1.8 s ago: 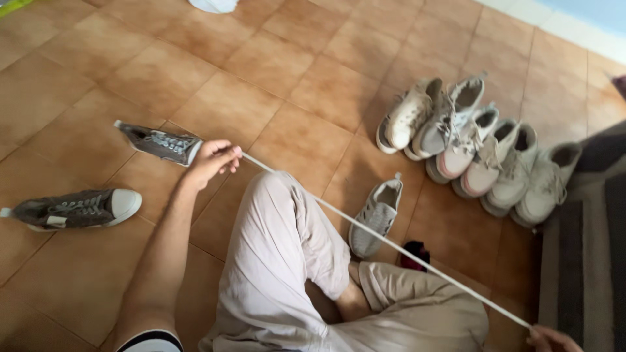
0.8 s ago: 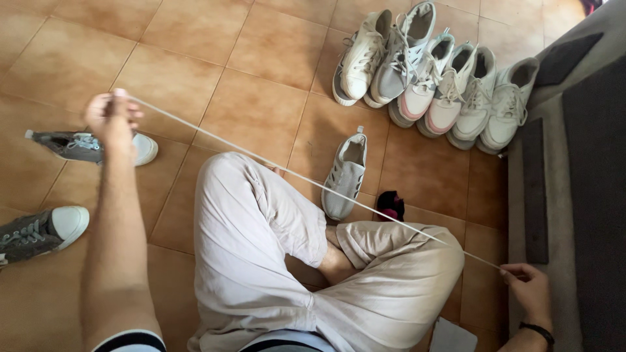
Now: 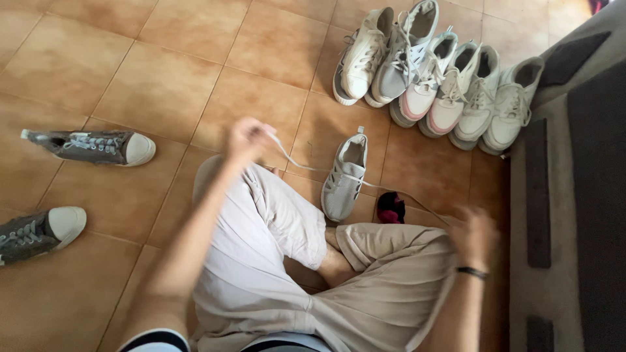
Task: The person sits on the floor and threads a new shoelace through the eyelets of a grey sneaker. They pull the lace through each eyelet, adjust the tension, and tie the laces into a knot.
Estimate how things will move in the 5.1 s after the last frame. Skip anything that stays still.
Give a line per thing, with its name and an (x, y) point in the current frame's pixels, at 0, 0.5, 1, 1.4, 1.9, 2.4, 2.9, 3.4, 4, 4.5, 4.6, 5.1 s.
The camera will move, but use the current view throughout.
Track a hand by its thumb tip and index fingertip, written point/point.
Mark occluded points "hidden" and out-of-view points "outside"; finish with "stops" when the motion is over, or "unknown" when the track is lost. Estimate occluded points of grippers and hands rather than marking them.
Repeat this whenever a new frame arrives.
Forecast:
white shoelace: (362, 182) (380, 183) (413, 195) (384, 196) (380, 196) (380, 197) (380, 197) (379, 198) (377, 198) (380, 200) (380, 201) (383, 192)
left hand: (271, 132)/(269, 135) (344, 186)/(344, 186) (322, 184)/(322, 179) (332, 193)/(326, 180) (331, 186)/(330, 183) (332, 188)/(330, 184) (332, 187)/(330, 185) (327, 186)/(330, 185) (326, 189)/(327, 185) (291, 167)/(294, 163) (281, 160)/(283, 157) (299, 169)/(306, 164)
right hand: (451, 218)/(455, 204) (358, 193)/(357, 192) (509, 217)/(503, 218) (347, 189)/(346, 181) (342, 189)/(343, 185) (340, 189)/(343, 188) (338, 190)/(342, 189) (341, 190)/(341, 187) (334, 186)/(339, 186) stops

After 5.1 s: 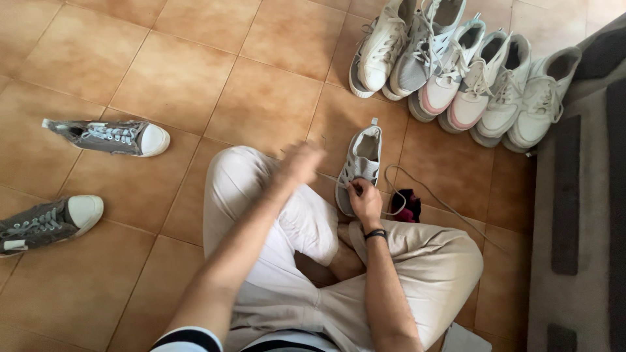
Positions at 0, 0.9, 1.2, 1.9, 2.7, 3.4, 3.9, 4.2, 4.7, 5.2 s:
white shoelace: (396, 192) (385, 179) (380, 195) (381, 202) (388, 237) (382, 254) (408, 260) (412, 250) (359, 273) (359, 271)
left hand: (311, 163)/(317, 159) (310, 173)/(309, 171) (309, 171)/(306, 167) (299, 157)/(294, 160) (310, 180)/(305, 180) (359, 198)/(360, 195) (362, 193)/(359, 188) (280, 126)/(278, 123) (397, 229)/(406, 222) (388, 219)/(394, 206)
right hand: (348, 184)/(352, 184) (350, 186)/(353, 186) (357, 193)/(359, 191) (462, 233)/(463, 226) (529, 285)/(523, 273) (515, 312)/(502, 305) (613, 311)/outside outside (442, 256)/(428, 241) (402, 217)/(399, 208)

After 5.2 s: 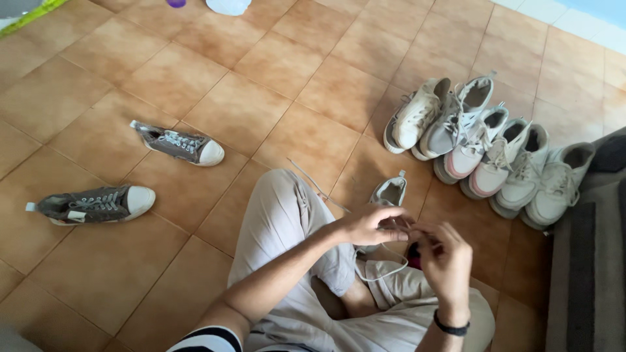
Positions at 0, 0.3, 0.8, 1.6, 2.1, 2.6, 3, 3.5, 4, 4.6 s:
white shoelace: (377, 277) (364, 265) (352, 238) (346, 247) (346, 247) (348, 249) (350, 249) (348, 249) (380, 225) (372, 225)
light grey sneaker with heel loop: (383, 207) (383, 207) (373, 201) (370, 201) (370, 201) (370, 200) (372, 198) (370, 195) (369, 196) (371, 201)
left hand: (406, 235)/(412, 224) (386, 218)/(388, 215) (372, 212)/(370, 210) (374, 218)/(373, 215) (372, 222)/(373, 220) (377, 219)/(375, 216) (384, 214)/(385, 214) (376, 209)/(383, 210) (377, 211)/(380, 213) (352, 198)/(358, 196)
right hand: (420, 233)/(417, 224) (403, 222)/(402, 220) (381, 222)/(387, 222) (382, 227)/(379, 225) (382, 227)/(380, 224) (384, 222)/(383, 224) (393, 226)/(393, 225) (383, 225)/(385, 220) (455, 256)/(459, 249) (390, 222)/(389, 213)

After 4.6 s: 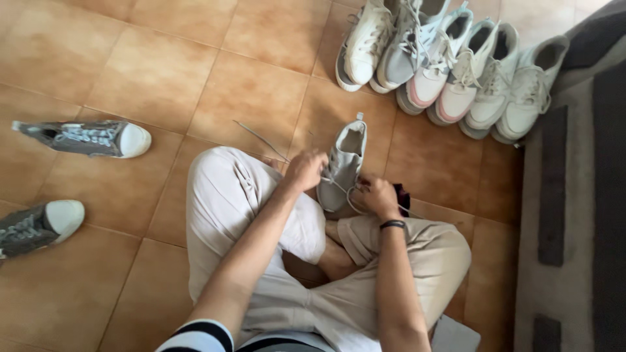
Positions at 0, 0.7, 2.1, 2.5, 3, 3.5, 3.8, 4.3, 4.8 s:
left hand: (321, 167)/(327, 165) (318, 177)/(320, 177) (326, 178)/(324, 175) (321, 177)/(320, 175) (322, 177)/(321, 174) (320, 175)/(322, 173) (321, 176)/(323, 173) (322, 176)/(325, 174) (322, 180)/(324, 178)
right hand: (365, 185)/(363, 176) (386, 189)/(383, 188) (363, 186)/(363, 184) (363, 191)/(364, 189) (362, 192)/(363, 184) (359, 184)/(359, 188) (360, 190)/(358, 191) (362, 188)/(361, 182) (356, 185)/(362, 178)

